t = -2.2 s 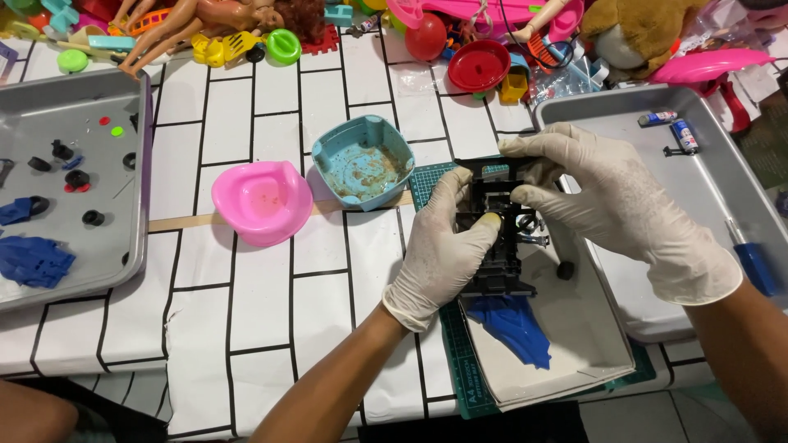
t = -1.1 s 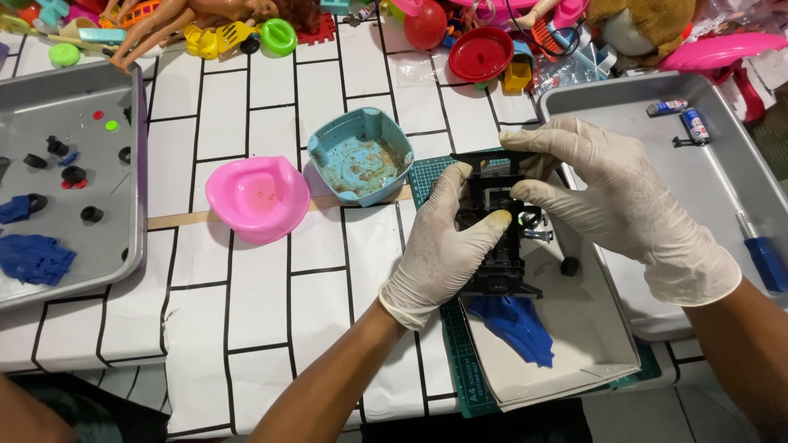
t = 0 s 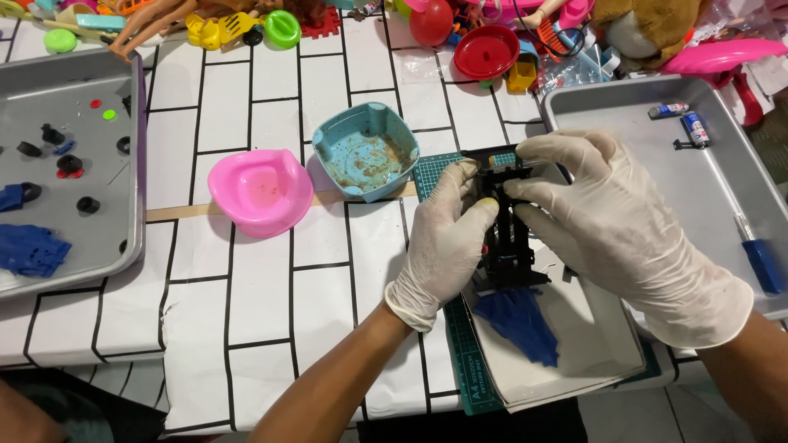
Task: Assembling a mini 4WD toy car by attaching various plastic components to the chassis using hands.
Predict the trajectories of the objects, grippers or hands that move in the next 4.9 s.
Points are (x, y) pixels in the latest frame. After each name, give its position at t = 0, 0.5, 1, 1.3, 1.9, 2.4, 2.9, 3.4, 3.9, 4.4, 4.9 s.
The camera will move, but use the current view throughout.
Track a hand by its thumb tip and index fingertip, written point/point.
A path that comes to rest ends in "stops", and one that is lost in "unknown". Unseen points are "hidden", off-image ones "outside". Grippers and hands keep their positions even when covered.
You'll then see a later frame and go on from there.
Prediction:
black toy car chassis: (505, 221) (503, 223) (502, 223) (501, 223) (470, 197) (435, 179) (426, 171) (376, 303) (390, 293) (384, 299) (384, 299)
small silver and blue motor: hidden hidden hidden hidden hidden hidden hidden hidden (582, 233) (533, 306) (508, 292)
left hand: (492, 201)/(494, 166) (486, 198)/(491, 168) (487, 197)/(489, 164) (485, 196)/(489, 163) (448, 166)/(449, 142) (411, 154)/(402, 119) (401, 154)/(391, 108) (367, 295)/(359, 243) (387, 288)/(370, 250) (538, 325)/(529, 285) (520, 304)/(506, 277)
right hand: (519, 203)/(513, 183) (509, 204)/(512, 191) (511, 212)/(510, 182) (521, 202)/(516, 177) (554, 191)/(553, 148) (516, 215)/(517, 197) (572, 200)/(542, 193) (569, 222)/(556, 202) (590, 256)/(577, 218) (543, 313)/(562, 312) (550, 237)/(538, 220)

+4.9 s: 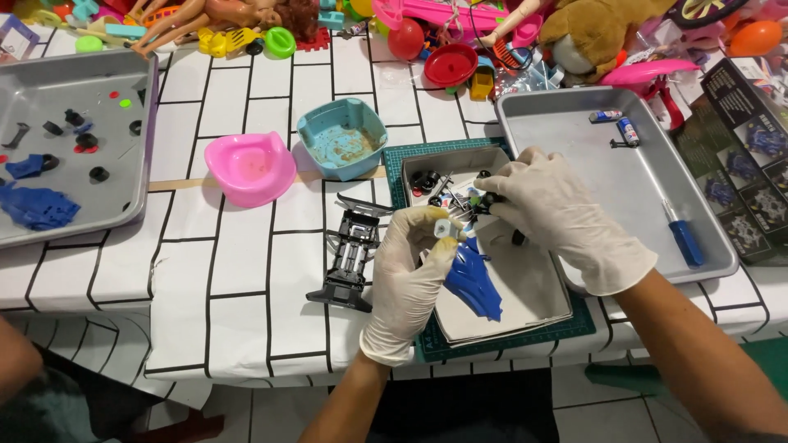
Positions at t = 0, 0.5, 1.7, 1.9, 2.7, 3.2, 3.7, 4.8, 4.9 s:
small silver and blue motor: (446, 229) (459, 242) (466, 253) (465, 253) (489, 268) (485, 280) (520, 304) (526, 328) (526, 317)
left hand: (456, 239)/(444, 216) (466, 252)/(454, 227) (480, 262)/(469, 233) (479, 262)/(467, 235) (499, 270)/(502, 251) (497, 286)/(493, 259) (520, 305)/(521, 275) (533, 397)/(490, 276) (505, 353)/(492, 305)
right hand: (498, 209)/(488, 195) (506, 205)/(506, 200) (470, 251)/(481, 242) (466, 250)/(478, 240) (487, 250)/(496, 260) (494, 281)/(499, 270) (542, 314)/(473, 276) (522, 370)/(503, 300) (500, 355)/(515, 279)

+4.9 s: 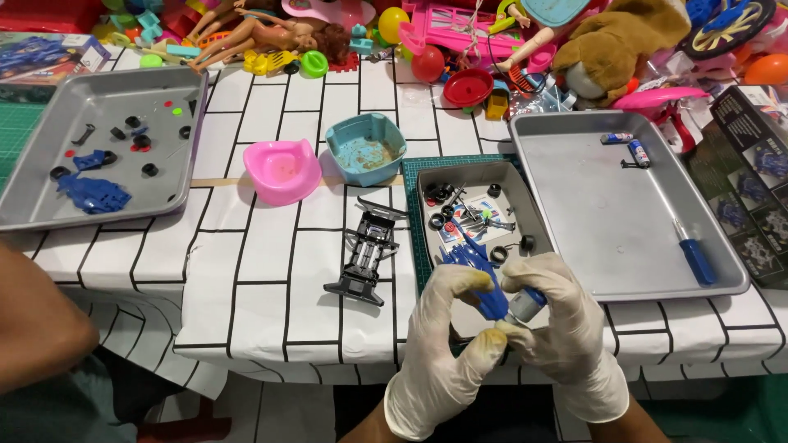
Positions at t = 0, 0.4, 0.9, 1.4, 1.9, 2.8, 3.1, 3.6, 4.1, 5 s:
black toy car chassis: (368, 251) (368, 251) (368, 251) (373, 251) (354, 246) (429, 295) (432, 302) (435, 301) (430, 300) (442, 304)
small silver and blue motor: (526, 305) (483, 297) (500, 287) (488, 261) (505, 247) (431, 261) (432, 266) (437, 268) (433, 268) (445, 273)
left hand: (501, 324)/(493, 287) (478, 305)/(469, 287) (399, 268)/(398, 249) (376, 246)/(350, 234) (351, 240)/(337, 205) (424, 277)/(417, 243) (418, 262)/(418, 238) (425, 262)/(428, 247) (419, 263)/(416, 246) (441, 272)/(432, 246)
right hand: (500, 338)/(517, 271) (494, 334)/(499, 274) (496, 303)/(499, 268) (489, 269)/(491, 259) (503, 266)/(495, 237) (435, 268)/(429, 247) (440, 274)/(433, 260) (444, 270)/(440, 274) (460, 263)/(447, 252) (464, 282)/(465, 265)

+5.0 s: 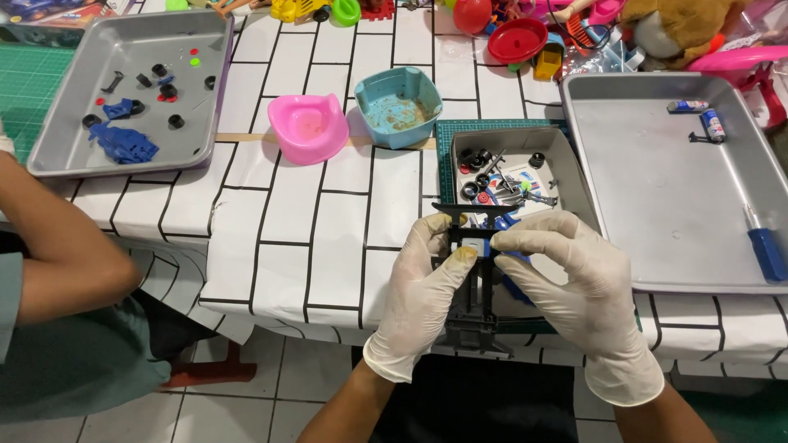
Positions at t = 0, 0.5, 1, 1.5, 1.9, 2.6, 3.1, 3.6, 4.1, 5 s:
black toy car chassis: (470, 281) (476, 284) (478, 293) (392, 239) (418, 238) (419, 246) (413, 243) (410, 243) (409, 243) (403, 243)
small silver and blue motor: (475, 247) (482, 254) (486, 263) (383, 209) (418, 209) (421, 221) (411, 218) (412, 219) (410, 220) (402, 214)
left hand: (471, 247)/(462, 218) (484, 255)/(474, 224) (485, 265)/(474, 231) (383, 215)/(371, 191) (415, 218)/(398, 185) (422, 227)/(400, 194) (409, 225)/(393, 201) (406, 226)/(392, 199) (403, 228)/(391, 200) (403, 221)/(386, 199)
right hand: (496, 258)/(499, 241) (501, 263)/(508, 248) (504, 269)/(507, 255) (555, 239)/(545, 201) (534, 248)/(532, 240) (537, 177)/(536, 165) (540, 183)/(527, 174) (506, 187)/(511, 171) (542, 212)/(534, 182) (548, 179)/(537, 177)

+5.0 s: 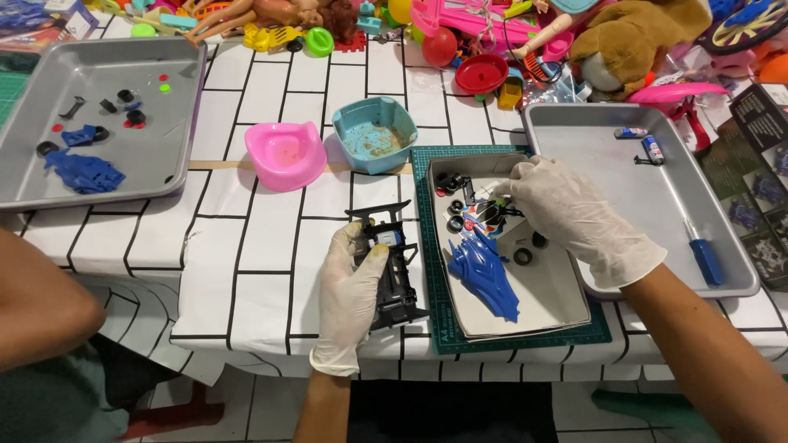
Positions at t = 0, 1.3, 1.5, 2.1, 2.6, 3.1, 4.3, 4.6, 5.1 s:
black toy car chassis: (390, 267) (384, 252) (384, 252) (384, 252) (384, 252) (384, 252) (459, 294) (459, 299) (466, 301)
small silver and blue motor: (388, 239) (390, 227) (390, 227) (390, 227) (390, 227) (390, 227) (466, 264) stops
small green gear: hidden hidden (459, 221) (461, 220) (470, 229) (474, 242) (442, 245) (445, 250) (447, 255)
thin metal axle: hidden hidden hidden (488, 228) (493, 237) (489, 244) (461, 248) (460, 255) (462, 258)
left hand: (389, 245)/(370, 224) (484, 234)/(488, 230) (470, 225)/(470, 219) (472, 227)/(467, 220) (480, 237)/(473, 223) (474, 262)/(456, 229) (446, 287)/(437, 233) (447, 289)/(439, 235) (453, 293)/(447, 240)
right hand: (519, 201)/(509, 199) (492, 229)/(484, 231) (508, 225)/(498, 225) (501, 227)/(491, 222) (512, 233)/(495, 227) (504, 245)/(502, 237) (496, 254)/(477, 244) (502, 252)/(477, 245) (503, 254)/(476, 246)

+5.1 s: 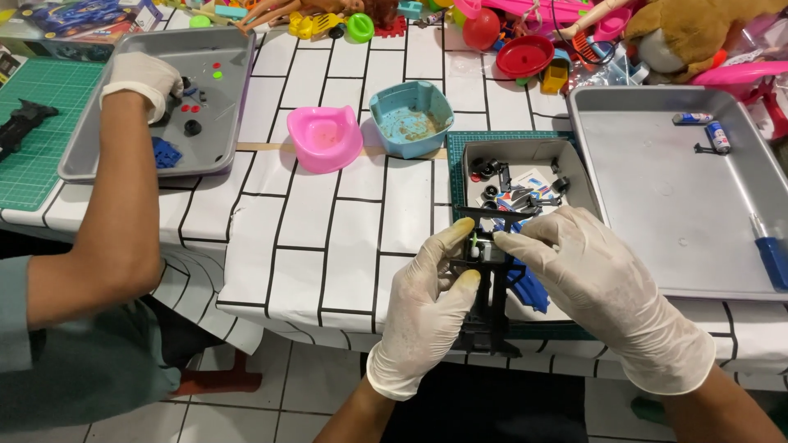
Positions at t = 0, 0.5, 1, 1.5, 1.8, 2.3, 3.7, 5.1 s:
black toy car chassis: (488, 283) (488, 285) (504, 285) (499, 277) (461, 265) (472, 274) (439, 262) (444, 268)
small silver and blue motor: (491, 251) (495, 254) (512, 260) (506, 253) (466, 237) (478, 246) (438, 236) (445, 242)
small green gear: (474, 240) (471, 244) (492, 251) (484, 244) (445, 229) (459, 237) (420, 230) (427, 237)
thin metal axle: (486, 240) (504, 244) (505, 249) (500, 241) (460, 225) (479, 237) (435, 228) (440, 234)
left hand: (475, 274)/(472, 222) (474, 273)/(464, 225) (493, 279)/(482, 233) (484, 270)/(471, 223) (448, 255)/(435, 212) (461, 260)/(453, 221) (435, 236)/(421, 213) (438, 246)/(426, 217)
right hand: (529, 239)/(501, 228) (537, 254)/(544, 231) (533, 254)/(561, 240) (532, 248)/(529, 233) (563, 219)/(557, 207) (512, 244)/(511, 244) (507, 181)/(501, 163) (478, 235)/(465, 223)

